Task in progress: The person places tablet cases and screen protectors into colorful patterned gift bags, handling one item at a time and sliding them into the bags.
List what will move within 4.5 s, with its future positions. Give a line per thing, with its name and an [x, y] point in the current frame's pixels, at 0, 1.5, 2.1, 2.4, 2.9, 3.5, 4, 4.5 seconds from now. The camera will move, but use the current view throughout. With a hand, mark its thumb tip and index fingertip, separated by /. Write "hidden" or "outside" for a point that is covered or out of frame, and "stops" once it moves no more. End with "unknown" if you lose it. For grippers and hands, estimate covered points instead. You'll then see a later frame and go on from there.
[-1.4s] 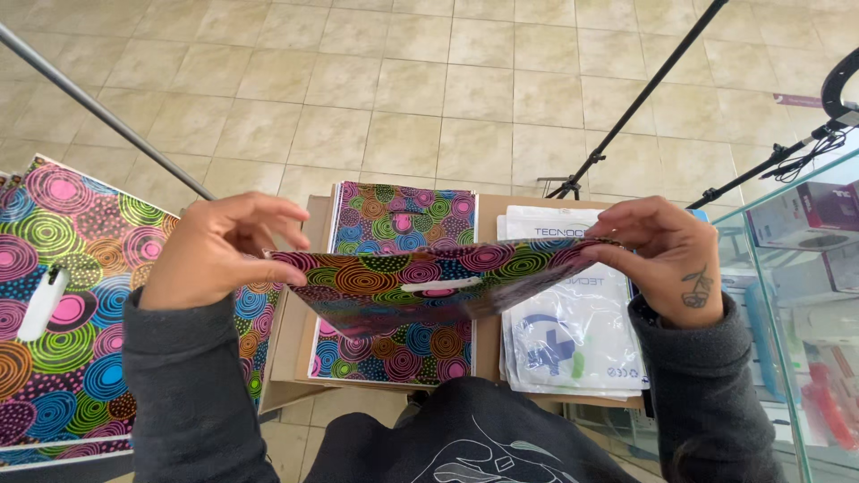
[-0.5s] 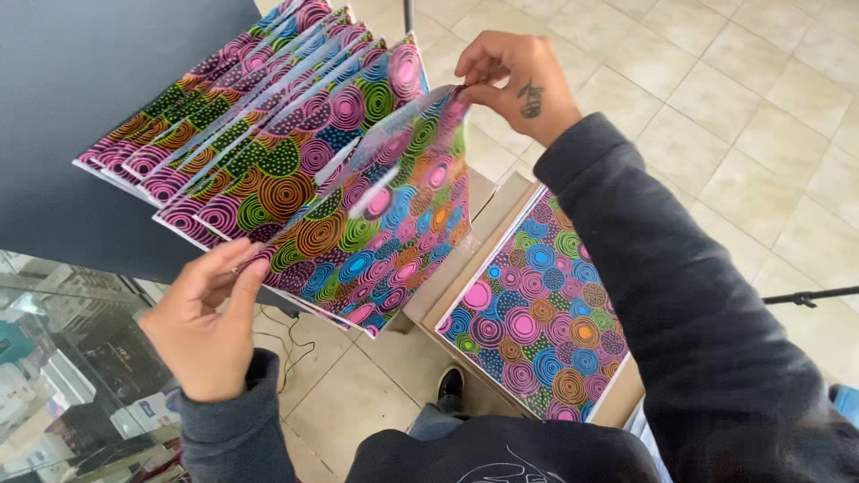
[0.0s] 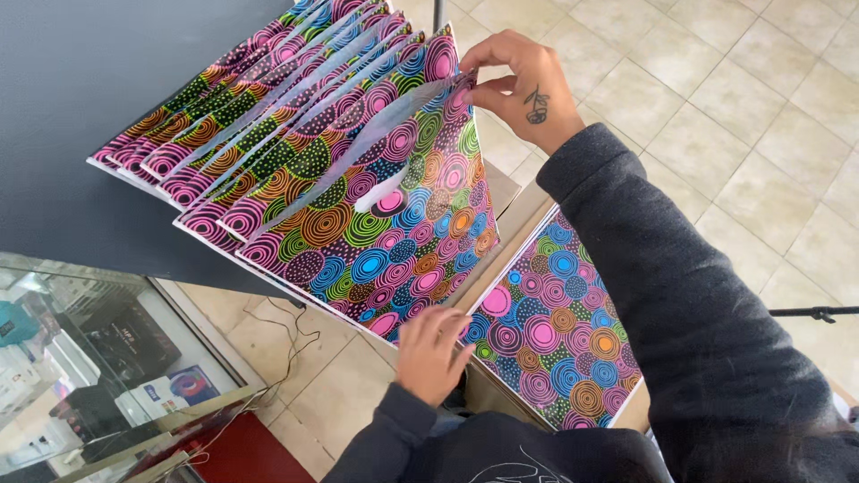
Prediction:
colorful patterned gift bag: [389, 225] [375, 207] stops
colorful patterned gift bag: [557, 322] [557, 322] [557, 322] [564, 302] [653, 334] [551, 309] stops
left hand: [468, 337]/[459, 318] [523, 385]/[534, 347] [549, 425]/[542, 415] [566, 386]/[560, 377] [610, 304]/[603, 300] [446, 269]/[439, 263] outside outside
right hand: [462, 91]/[464, 76] [659, 258]/[664, 248] [726, 480]/[723, 474] [636, 440]/[659, 419] [714, 393]/[706, 393] [559, 408]/[558, 412] outside outside

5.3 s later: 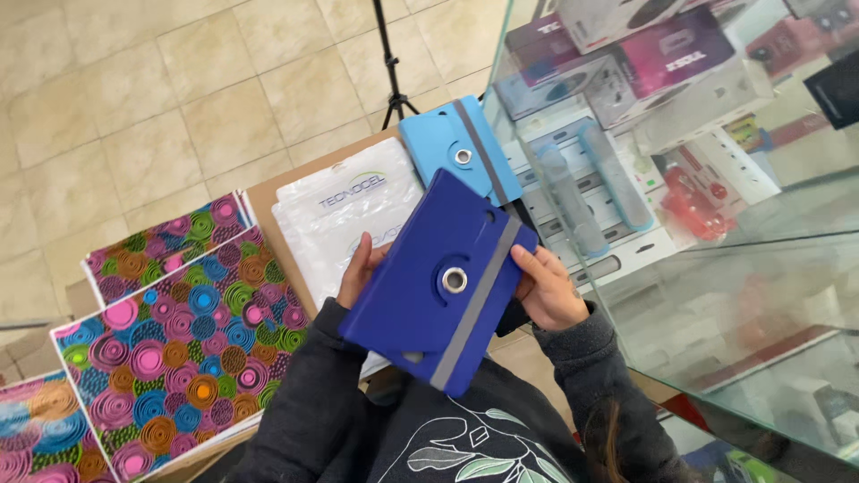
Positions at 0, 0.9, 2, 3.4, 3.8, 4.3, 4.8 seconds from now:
dark blue tablet case: [443, 282] [453, 176] [448, 217] [378, 309] [355, 323] [319, 309] [58, 464]
clear Tecnocel plastic pouch: [356, 228] [390, 257] [281, 301] [240, 327] [237, 331] [234, 348] [218, 371]
left hand: [375, 243]/[429, 262] [434, 340]/[432, 338] [385, 282]/[347, 265] [333, 332]/[325, 338] [308, 341]/[312, 343] [296, 349]/[301, 352] [198, 411]/[215, 420]
right hand: [506, 252]/[497, 256] [489, 257]/[492, 220] [498, 267]/[496, 240] [447, 309]/[446, 300] [428, 315]/[429, 309] [393, 314]/[401, 298] [259, 400]/[241, 342]

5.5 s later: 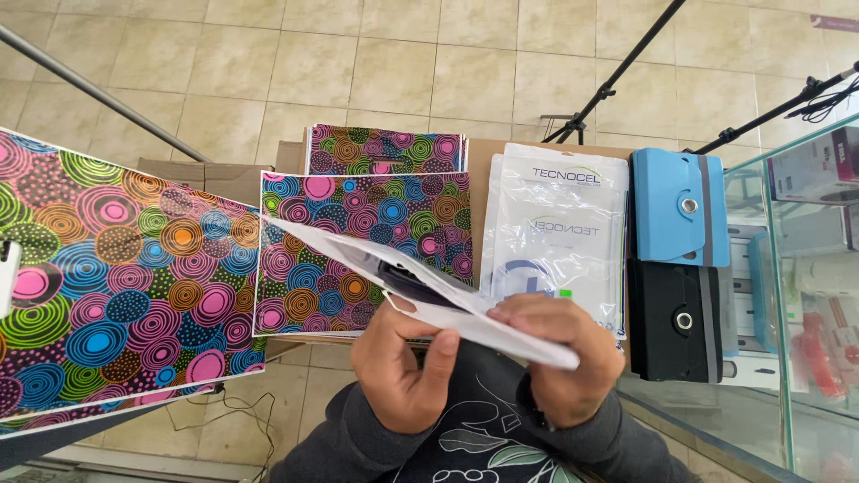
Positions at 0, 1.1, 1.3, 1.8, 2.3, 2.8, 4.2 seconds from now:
dark blue tablet case: [409, 282] [458, 298] [459, 297] [445, 301] [436, 303] [435, 307] [379, 312]
clear Tecnocel plastic pouch: [423, 293] [435, 276] [436, 275] [427, 285] [425, 285] [429, 291] [390, 291]
left hand: [430, 326]/[426, 332] [473, 252]/[465, 250] [474, 254]/[464, 251] [439, 265]/[433, 262] [416, 278]/[413, 264] [418, 283]/[420, 271] [370, 303]/[360, 277]
right hand: [514, 334]/[512, 318] [492, 257]/[498, 230] [489, 256]/[501, 216] [479, 269]/[490, 198] [463, 257]/[456, 229] [452, 267]/[427, 230] [383, 280]/[356, 243]

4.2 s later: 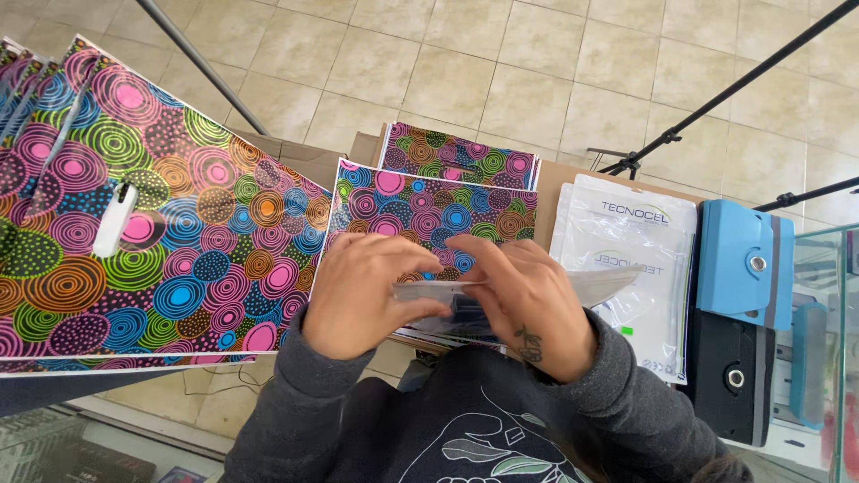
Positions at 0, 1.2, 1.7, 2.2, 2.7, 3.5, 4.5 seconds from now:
colorful patterned gift bag: [429, 228] [429, 228] [429, 228] [429, 228] [429, 228] [417, 255] [438, 244]
dark blue tablet case: [456, 317] [489, 327] [531, 296] [571, 266] [610, 238] [648, 291] [583, 264]
clear Tecnocel plastic pouch: [470, 298] [498, 315] [521, 313] [536, 321] [689, 206] [717, 271] [642, 240]
left hand: [444, 306]/[438, 278] [425, 304]/[412, 303] [569, 319]/[576, 293] [563, 318]/[540, 319] [664, 301]/[676, 301] [497, 311]/[497, 301] [504, 338]/[508, 300]
right hand: [467, 286]/[451, 246] [569, 319]/[577, 275] [580, 322]/[604, 275] [588, 348]/[632, 251] [647, 283]/[647, 268] [715, 330]/[766, 313] [642, 284]/[668, 266]

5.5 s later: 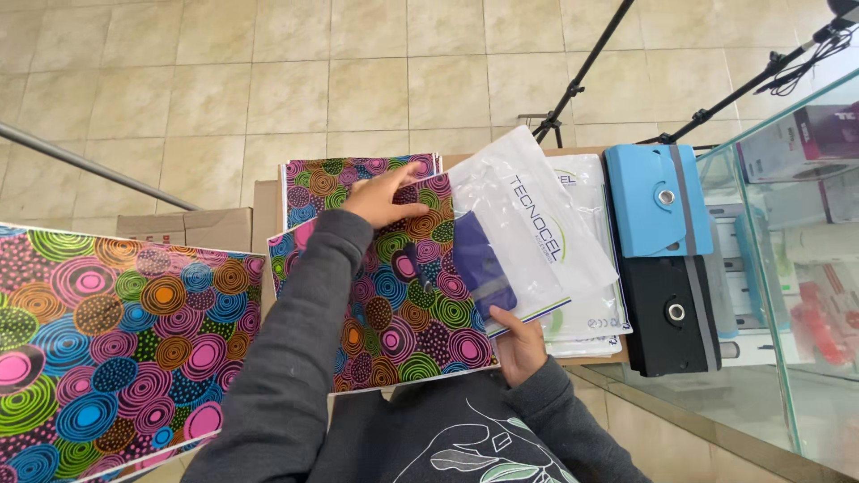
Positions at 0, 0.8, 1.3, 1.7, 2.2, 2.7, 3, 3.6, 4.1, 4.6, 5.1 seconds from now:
colorful patterned gift bag: [389, 288] [414, 223] [264, 303] [139, 376] [118, 380] [90, 374] stops
colorful patterned gift bag: [322, 181] [322, 181] [322, 181] [322, 181] [322, 181] [322, 181] [322, 181] [315, 264] [349, 244] [377, 278] [407, 254]
clear Tecnocel plastic pouch: [517, 235] [449, 170] hidden hidden hidden hidden hidden hidden hidden hidden hidden
left hand: [431, 200]/[416, 158] [290, 205]/[252, 198] [85, 370]/[48, 446] outside outside [196, 392]/[153, 409] [435, 348]/[432, 345] [428, 326]/[433, 323] [291, 336]/[311, 329] [280, 356]/[280, 349] [521, 292]/[519, 273]
right hand: [493, 305]/[509, 279] [563, 207]/[628, 108] [367, 114]/[380, 58] [12, 208]/outside [14, 260]/outside [202, 183]/[198, 171] [417, 218]/[418, 213] [495, 336]/[493, 326] [443, 228]/[441, 236] [436, 345]/[418, 344] [494, 388]/[484, 387]

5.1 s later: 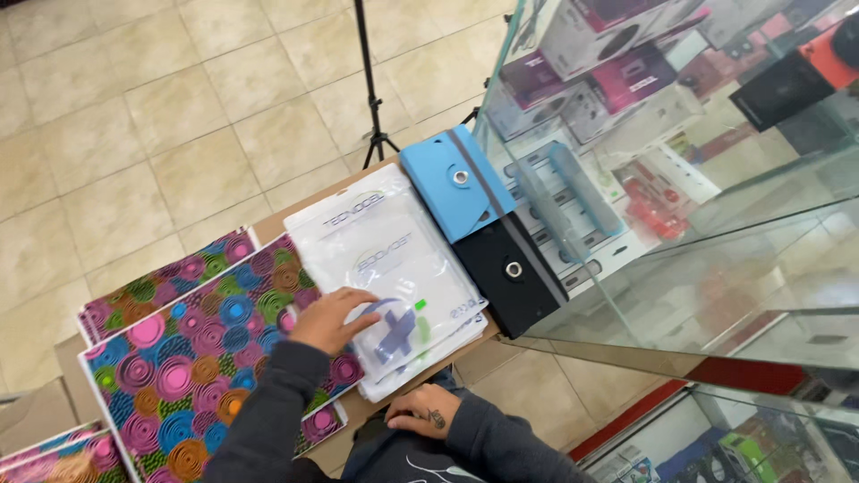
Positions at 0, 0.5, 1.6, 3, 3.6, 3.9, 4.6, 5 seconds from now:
light blue tablet case: [456, 181] [455, 184] [446, 293] [481, 239] [475, 250] [477, 262] [450, 306] [434, 292]
clear Tecnocel plastic pouch: [383, 275] [383, 275] [383, 275] [374, 306] [312, 342] [298, 349] [287, 337] [290, 345]
left hand: [375, 321]/[371, 302] [449, 217]/[423, 224] [429, 351]/[409, 322] [390, 410]/[402, 394] [371, 331]/[353, 335] [403, 332]/[374, 318] [383, 349]/[341, 359] [396, 363]/[374, 360]
right hand: [387, 425]/[385, 427] [474, 353]/[465, 352] [504, 286]/[479, 281] [548, 271]/[522, 263] [515, 291]/[498, 268] [524, 300]/[508, 279] [511, 292]/[497, 286] [491, 294]/[480, 288]

